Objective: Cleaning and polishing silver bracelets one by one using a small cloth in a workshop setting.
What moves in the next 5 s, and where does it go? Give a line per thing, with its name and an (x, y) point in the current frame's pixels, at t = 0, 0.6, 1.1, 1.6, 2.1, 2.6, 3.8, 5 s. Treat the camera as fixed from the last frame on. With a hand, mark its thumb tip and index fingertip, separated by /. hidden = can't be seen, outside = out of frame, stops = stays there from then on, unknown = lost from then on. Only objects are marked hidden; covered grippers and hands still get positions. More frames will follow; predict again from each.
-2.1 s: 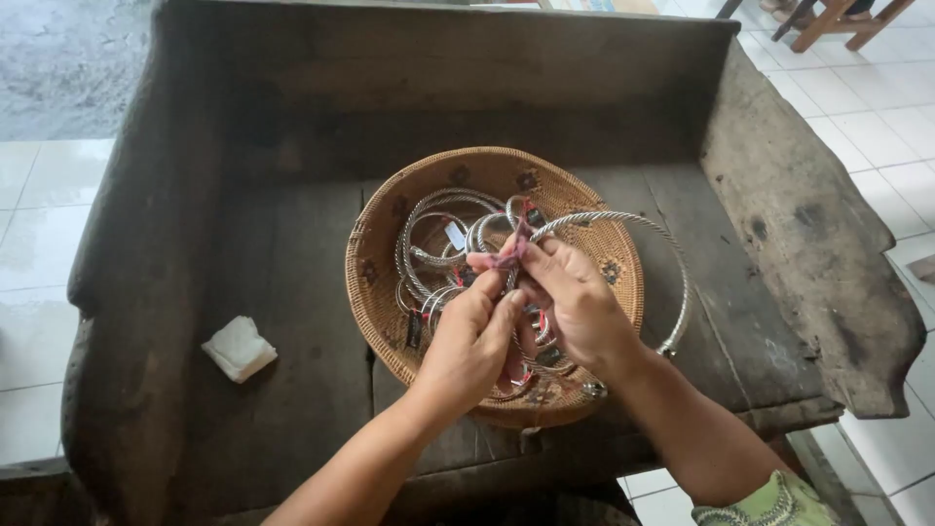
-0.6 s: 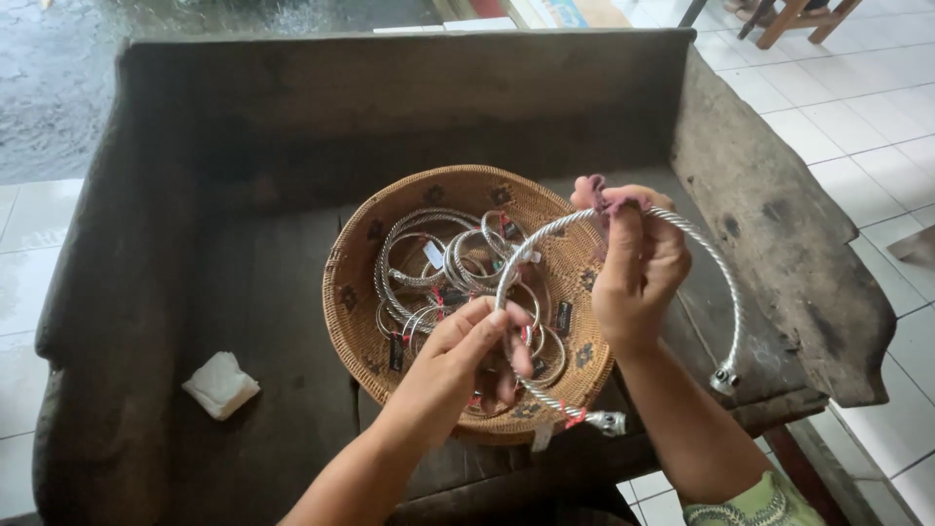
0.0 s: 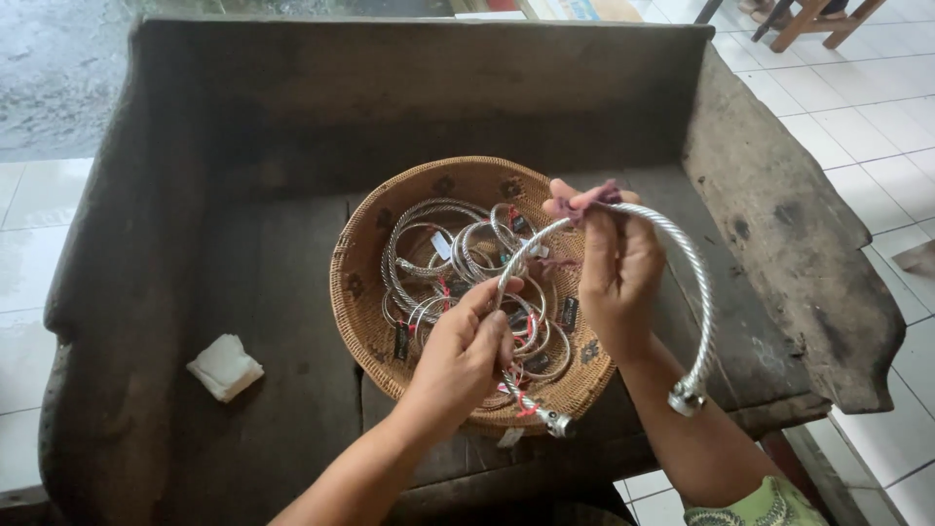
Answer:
large twisted silver open bangle: (614, 207) (630, 214) (645, 247) (633, 230) (643, 228) (627, 232) (639, 220) (577, 180)
small purple polishing cloth: (592, 202) (581, 202) (590, 238) (504, 250) (579, 200) (495, 264) (527, 242) (545, 210)
left hand: (504, 315)/(527, 289) (516, 313)/(535, 283) (517, 316)/(543, 310) (501, 304)/(524, 310) (500, 307)/(527, 302) (503, 300)/(514, 332) (520, 308)/(536, 320) (475, 276)/(497, 274)
right hand: (586, 212)/(565, 207) (588, 208)/(556, 211) (609, 236)/(563, 236) (514, 245)/(484, 265) (579, 203)/(555, 211) (492, 268)/(487, 288) (540, 223)/(507, 246) (555, 225)/(532, 204)

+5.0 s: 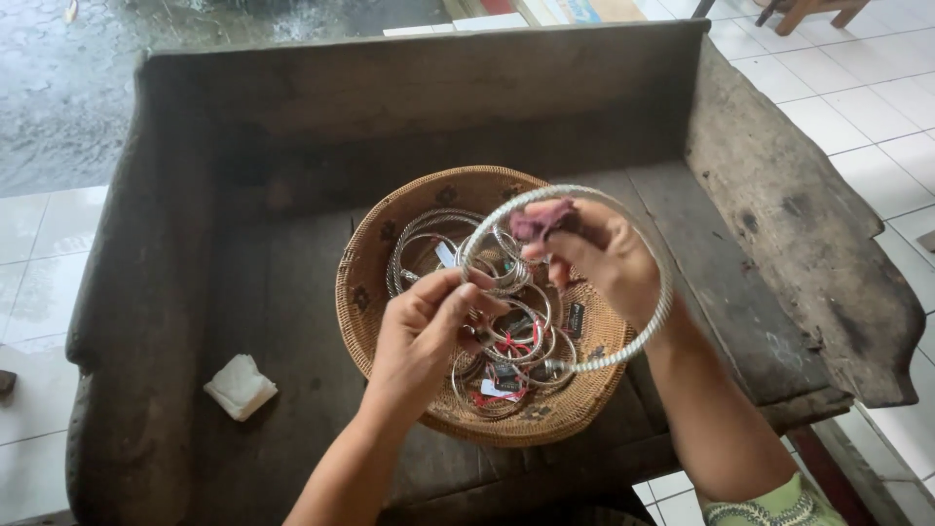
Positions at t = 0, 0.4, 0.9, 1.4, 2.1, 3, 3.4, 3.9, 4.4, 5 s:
large twisted silver open bangle: (570, 190) (543, 180) (566, 234) (534, 287) (533, 295) (566, 256) (534, 280) (546, 254) (547, 254) (531, 232)
small purple polishing cloth: (541, 221) (667, 166) (609, 215) (525, 277) (519, 282) (591, 211) (540, 262) hidden hidden (567, 221)
left hand: (473, 290)/(496, 286) (468, 290)/(485, 280) (495, 308)/(512, 298) (511, 321)/(531, 318) (519, 325)/(527, 333) (522, 327)/(531, 349) (513, 319)/(533, 328) (519, 322)/(531, 340) (522, 322)/(529, 343) (497, 309)/(511, 332)
right hand: (551, 235)/(527, 215) (699, 164)/(660, 149) (620, 220)/(589, 228) (534, 272)/(516, 251) (537, 277)/(497, 259) (595, 194)/(575, 183) (557, 256)/(540, 263) (565, 254)/(551, 238) (564, 254)/(549, 236) (568, 240)/(541, 213)

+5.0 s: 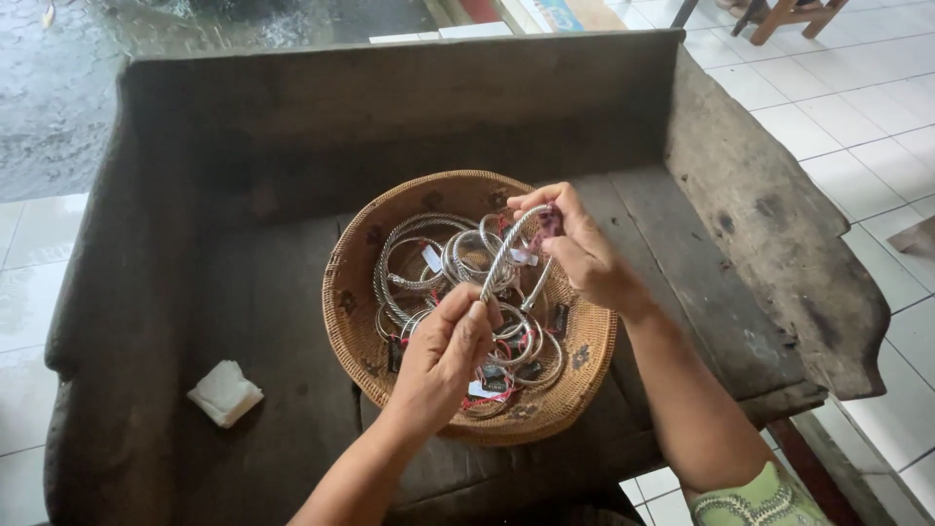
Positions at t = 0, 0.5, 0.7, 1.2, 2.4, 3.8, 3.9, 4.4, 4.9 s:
large twisted silver open bangle: (514, 234) (501, 303) (536, 257) (535, 259) (514, 272) (519, 249) (517, 254) stops
small purple polishing cloth: (549, 224) (558, 227) (561, 229) (557, 233) (527, 262) (547, 228) (540, 233) stops
left hand: (482, 308)/(496, 332) (496, 319)/(517, 326) (504, 322)/(507, 351) (500, 319)/(501, 351) (495, 318)/(510, 339) (485, 312)/(499, 338) (488, 317)/(500, 340) (489, 315)/(498, 339) (487, 308)/(505, 333)
right hand: (551, 241)/(524, 216) (499, 286)/(483, 288) (559, 230)/(540, 242) (561, 236)/(533, 241) (532, 250)/(520, 244) (560, 226)/(546, 208) (554, 221)/(534, 217) (542, 224)/(524, 213) (548, 218)/(525, 212)

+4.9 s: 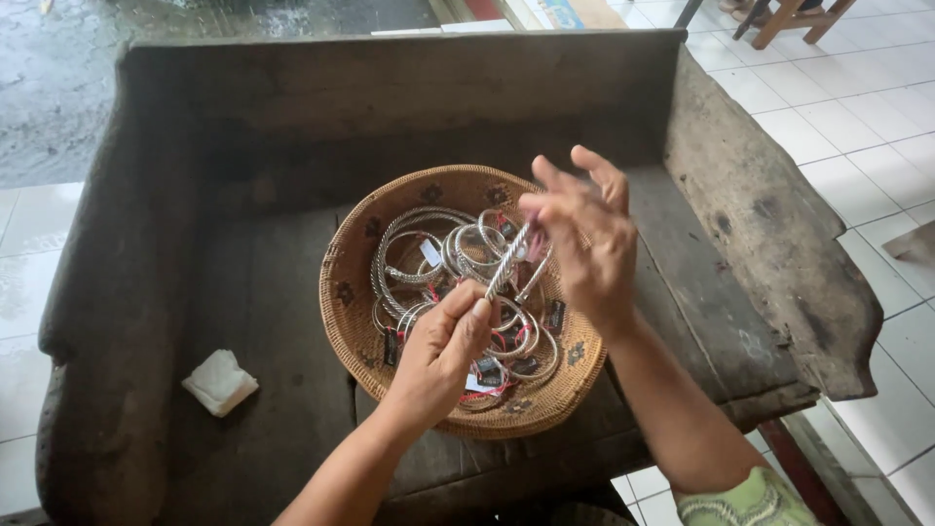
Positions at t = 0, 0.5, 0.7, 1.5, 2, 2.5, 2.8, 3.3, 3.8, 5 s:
large twisted silver open bangle: (513, 251) (517, 248) (535, 232) (520, 245) (503, 274) (519, 242) (522, 232) (531, 239) (531, 241) (533, 258)
small purple polishing cloth: (535, 231) (539, 227) (487, 296) (551, 242) (490, 292) (537, 241) (558, 218) (566, 219) (563, 223) (569, 230)
left hand: (486, 301)/(503, 326) (493, 308)/(486, 345) (486, 309)/(489, 338) (469, 299)/(499, 291) (478, 307)/(496, 308) (475, 304)/(487, 321) (483, 303)/(491, 321) (491, 309)/(499, 324) (482, 315)/(490, 326) (491, 319)/(489, 328)
right hand: (548, 212)/(525, 206) (550, 203)/(529, 214) (491, 281)/(472, 269) (558, 220)/(539, 216) (502, 278)/(485, 241) (470, 286)/(456, 265) (565, 189)/(541, 192) (570, 187)/(549, 191) (569, 193)/(547, 201) (575, 198)/(549, 222)

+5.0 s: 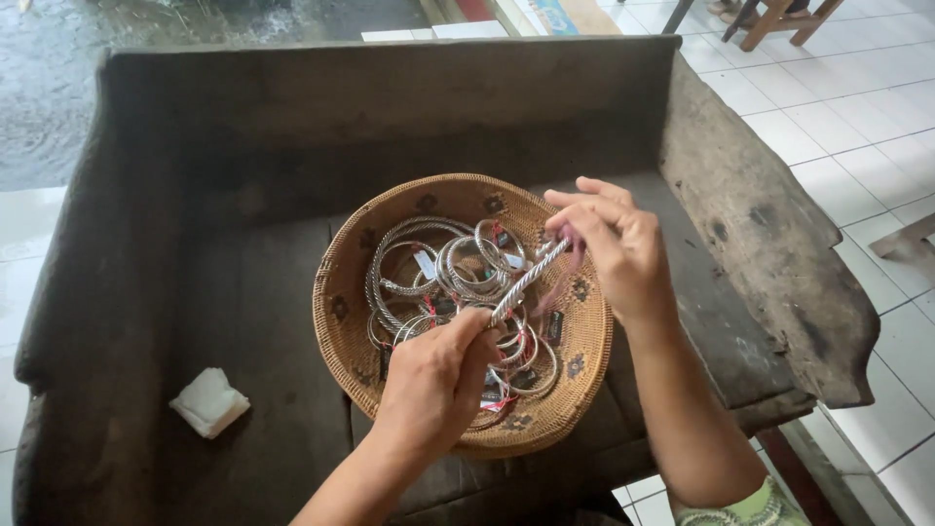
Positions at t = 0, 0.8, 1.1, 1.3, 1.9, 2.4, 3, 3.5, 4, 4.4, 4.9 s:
large twisted silver open bangle: (533, 273) (510, 278) (515, 271) (529, 259) (520, 259) (512, 259) (529, 275) (517, 255) (529, 259) (514, 286) (529, 258)
small purple polishing cloth: (570, 244) (529, 264) (540, 255) (561, 223) (551, 225) (542, 235) (564, 244) hidden hidden hidden (558, 220)
left hand: (491, 336)/(489, 345) (489, 329)/(482, 350) (486, 330)/(481, 351) (488, 331)/(490, 343) (485, 328)/(480, 346) (481, 324)/(479, 351) (492, 329)/(498, 306) (479, 320)/(490, 326) (481, 322)/(491, 324) (488, 326)/(502, 320) (486, 330)/(498, 334)
right hand: (575, 211)/(549, 235) (542, 237)/(517, 238) (545, 228)/(524, 243) (571, 193)/(545, 205) (561, 196)/(536, 206) (550, 207)/(526, 212) (582, 217)/(554, 233) (484, 302)/(466, 283) (479, 310)/(463, 292) (493, 295)/(473, 283) (588, 201)/(553, 200)

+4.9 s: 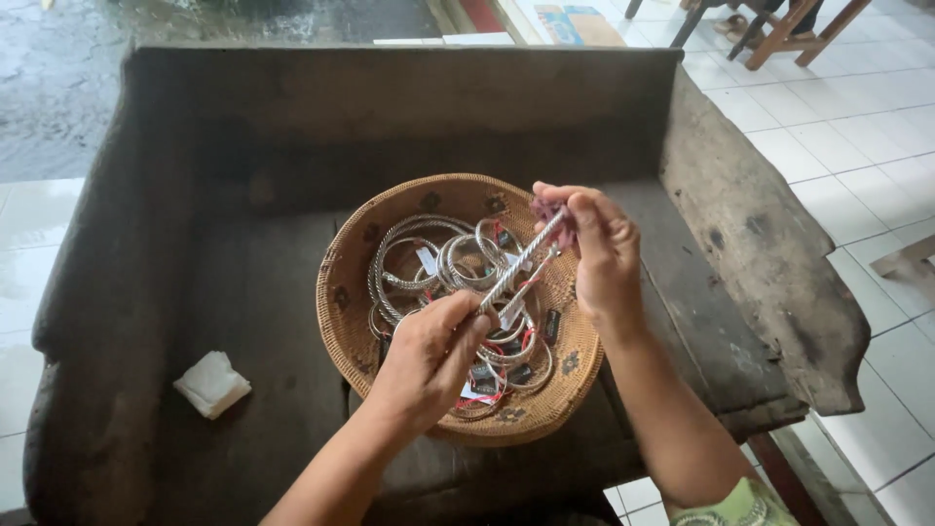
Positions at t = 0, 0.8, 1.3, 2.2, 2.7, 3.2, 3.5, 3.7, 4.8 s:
large twisted silver open bangle: (526, 256) (514, 267) (521, 264) (503, 279) (498, 286) (542, 260) (502, 283) (487, 291) (496, 290)
small purple polishing cloth: (555, 221) (541, 261) (552, 251) (514, 299) (501, 254) (580, 216) (498, 234) (497, 236) (494, 252)
left hand: (482, 323)/(494, 328) (479, 320)/(499, 318) (486, 319)/(498, 329) (483, 314)/(495, 320) (486, 315)/(498, 323) (491, 315)/(508, 313) (481, 317)/(497, 314) stops
right hand: (584, 202)/(551, 201) (557, 221)/(554, 177) (563, 215)/(549, 192) (521, 259)/(496, 247) (513, 263)/(491, 250) (609, 193)/(570, 196) (512, 255)/(489, 261) (492, 280)/(468, 270) (511, 271)/(496, 275)

